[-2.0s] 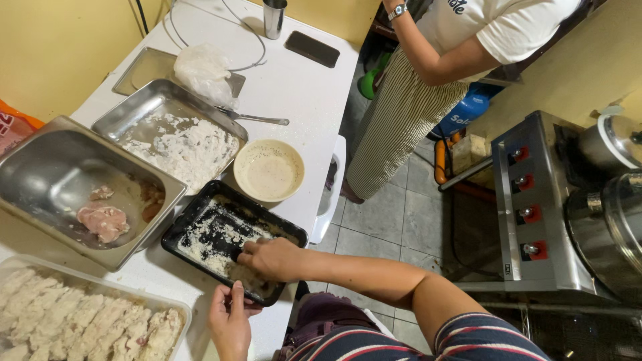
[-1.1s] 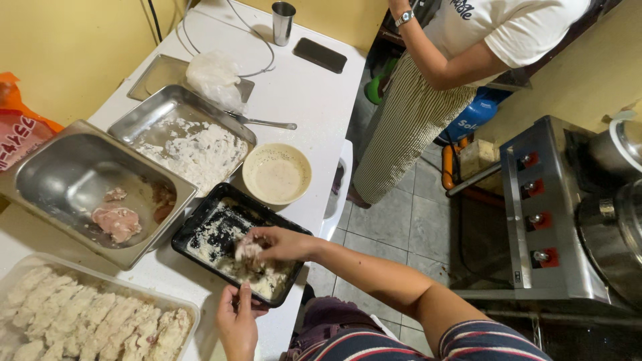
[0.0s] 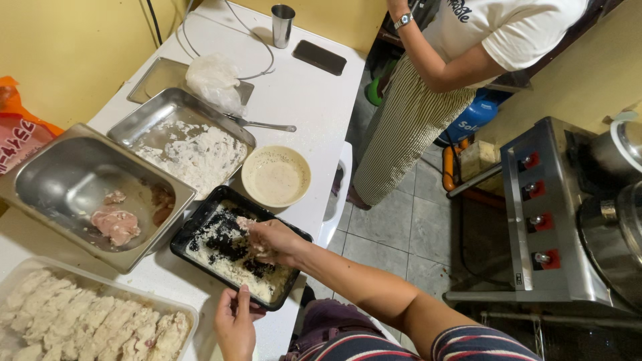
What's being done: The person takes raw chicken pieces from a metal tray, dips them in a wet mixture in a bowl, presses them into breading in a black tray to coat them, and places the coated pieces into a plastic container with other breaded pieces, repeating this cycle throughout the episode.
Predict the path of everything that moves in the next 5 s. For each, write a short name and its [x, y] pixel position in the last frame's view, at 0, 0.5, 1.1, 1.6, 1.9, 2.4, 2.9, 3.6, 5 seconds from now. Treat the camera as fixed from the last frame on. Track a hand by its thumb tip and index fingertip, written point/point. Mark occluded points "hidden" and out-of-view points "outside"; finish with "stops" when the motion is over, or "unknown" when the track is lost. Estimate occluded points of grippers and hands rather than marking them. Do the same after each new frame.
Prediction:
breaded chicken piece: [257, 244] [249, 234] [250, 245] [251, 247] [248, 245] [246, 243] [253, 229] [236, 253] [243, 260]
left hand: [243, 287]/[249, 302] [246, 286]/[250, 292] [251, 280]/[252, 295] [252, 278]/[253, 293] [251, 277]/[252, 293] [250, 277]/[252, 291] [249, 286]/[253, 291] [239, 285]/[243, 300] [241, 284]/[246, 299]
right hand: [247, 225]/[260, 240] [251, 231]/[242, 224] [264, 253]/[253, 235] [263, 253]/[241, 235] [254, 258]/[247, 230] [247, 236]/[230, 236] [249, 211]/[245, 227] [244, 260]/[231, 241] [254, 269]/[240, 248]

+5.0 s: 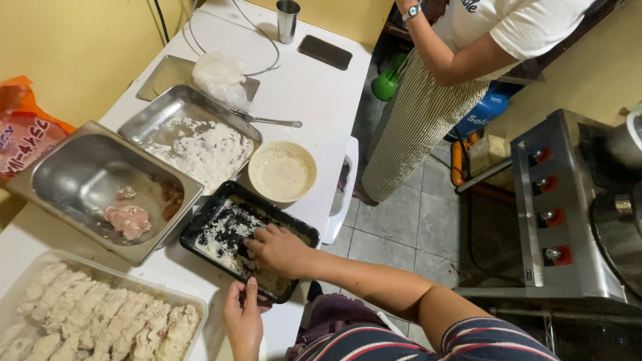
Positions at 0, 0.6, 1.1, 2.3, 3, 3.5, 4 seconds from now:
breaded chicken piece: [253, 257] [265, 250] [255, 244] [245, 249] [248, 239] [253, 238] [259, 229]
right hand: [264, 265]/[250, 244] [252, 237]/[248, 245] [242, 222]/[260, 246] [241, 253]/[236, 249] [244, 230]/[241, 237] [244, 221]/[255, 241] [260, 194]/[247, 212]

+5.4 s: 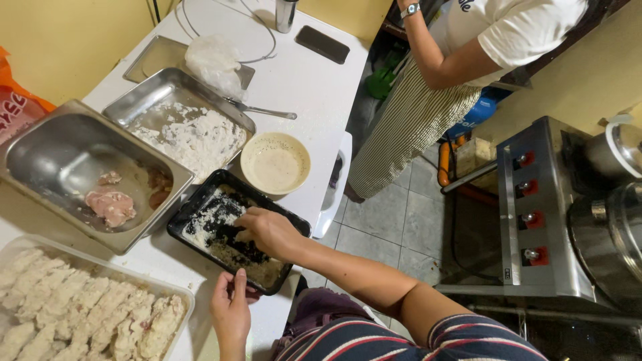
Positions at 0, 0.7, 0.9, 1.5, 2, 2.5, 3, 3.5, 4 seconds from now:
breaded chicken piece: [244, 235] [236, 231] [234, 230] [247, 254] [257, 226] [247, 218] [99, 355] hidden hidden
left hand: [240, 271]/[244, 286] [240, 272]/[244, 287] [240, 273]/[244, 288] [240, 272]/[244, 287] [239, 292]/[241, 301] [256, 281]/[245, 294] [264, 300]/[253, 286] [248, 305]/[240, 315] [249, 296]/[242, 307]
right hand: [245, 235]/[237, 223] [260, 243]/[221, 208] [243, 244]/[224, 225] [257, 250]/[247, 240] [252, 207]/[262, 220] [219, 186]/[232, 211] [141, 350]/[110, 350] [255, 251]/[247, 249] [256, 254]/[249, 249]

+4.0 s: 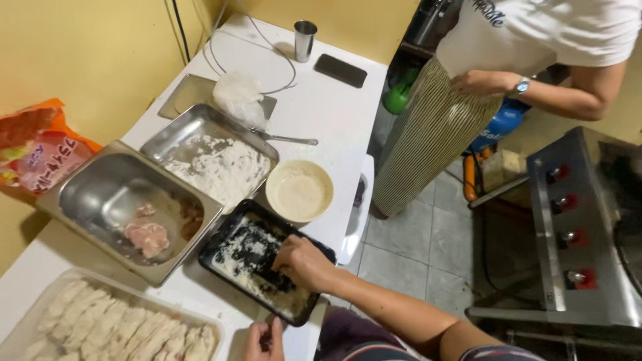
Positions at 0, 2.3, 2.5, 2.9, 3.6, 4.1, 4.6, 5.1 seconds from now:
floured chicken piece: hidden hidden hidden hidden [304, 192] [283, 192] [289, 180] [292, 193]
left hand: [280, 315]/[273, 326] [291, 312]/[286, 327] [291, 311]/[286, 325] [290, 312]/[284, 325] [282, 324]/[277, 333] [271, 324]/[268, 333] stops

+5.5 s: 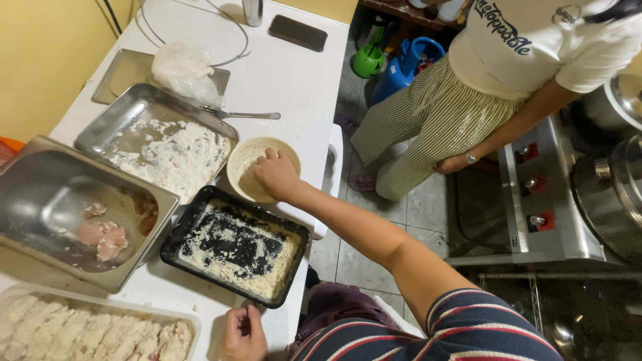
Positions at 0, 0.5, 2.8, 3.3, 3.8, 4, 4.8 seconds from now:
large pink raw chicken piece: [102, 238] [102, 238] [102, 238] [96, 228] [111, 216] [105, 224] [104, 212]
left hand: [252, 305]/[251, 313] [253, 305]/[251, 313] [254, 290]/[249, 303] [255, 287]/[252, 299] stops

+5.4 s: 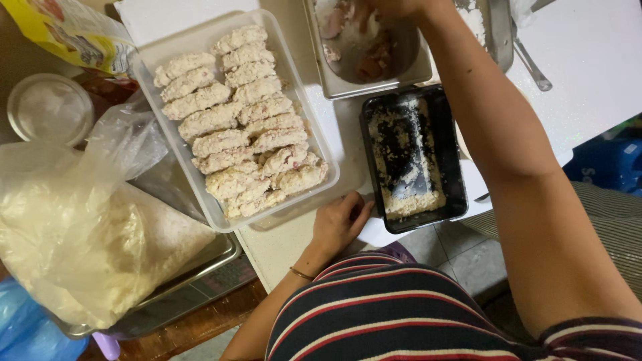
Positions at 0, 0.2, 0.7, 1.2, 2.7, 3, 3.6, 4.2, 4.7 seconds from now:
small dark raw chicken piece: [371, 66] [371, 66] [371, 66] [367, 69] hidden [423, 63] [427, 51] [416, 74] [437, 61]
left hand: [371, 205]/[359, 210] [371, 205]/[359, 210] [371, 205]/[359, 209] [371, 207]/[359, 210] [353, 204]/[344, 208] stops
right hand: [356, 39]/[350, 23] [365, 33]/[364, 19] [370, 46]/[369, 37] [372, 65]/[365, 47] unknown

